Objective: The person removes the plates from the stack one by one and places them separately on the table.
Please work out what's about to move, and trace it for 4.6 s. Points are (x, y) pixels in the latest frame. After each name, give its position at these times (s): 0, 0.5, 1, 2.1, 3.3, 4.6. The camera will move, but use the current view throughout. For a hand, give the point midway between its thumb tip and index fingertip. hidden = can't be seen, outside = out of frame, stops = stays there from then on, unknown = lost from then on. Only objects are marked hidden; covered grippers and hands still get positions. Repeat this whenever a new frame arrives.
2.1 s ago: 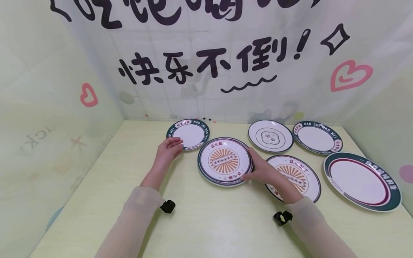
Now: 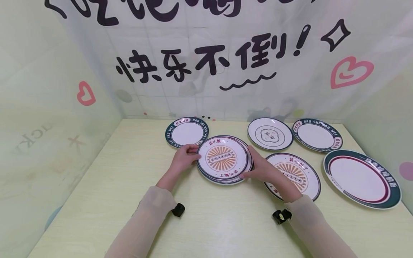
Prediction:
white plate with orange sunburst: (222, 158) (218, 157) (212, 156) (187, 138) (158, 131) (142, 136)
left hand: (194, 152) (191, 150) (185, 147) (159, 138) (134, 140) (122, 146)

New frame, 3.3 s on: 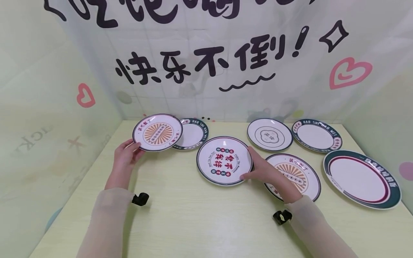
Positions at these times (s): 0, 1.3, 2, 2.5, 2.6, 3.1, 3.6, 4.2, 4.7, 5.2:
white plate with orange sunburst: (157, 133) (141, 137) stops
left hand: (134, 141) (122, 148) (123, 150) (120, 149) (119, 148) (126, 145) (138, 144) (153, 144) (165, 146) (176, 150)

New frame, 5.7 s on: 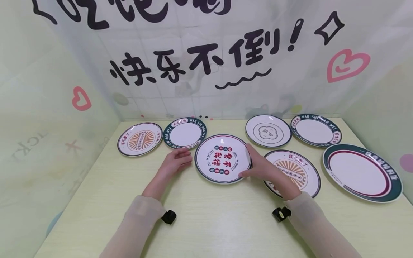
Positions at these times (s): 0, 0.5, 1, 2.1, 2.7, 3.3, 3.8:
white plate with red Chinese characters: (223, 158) (223, 158) (222, 157) (213, 157) (191, 155) (169, 159) hidden
left hand: (184, 153) (190, 155) (192, 156) (182, 150) (158, 151) (139, 159) unknown

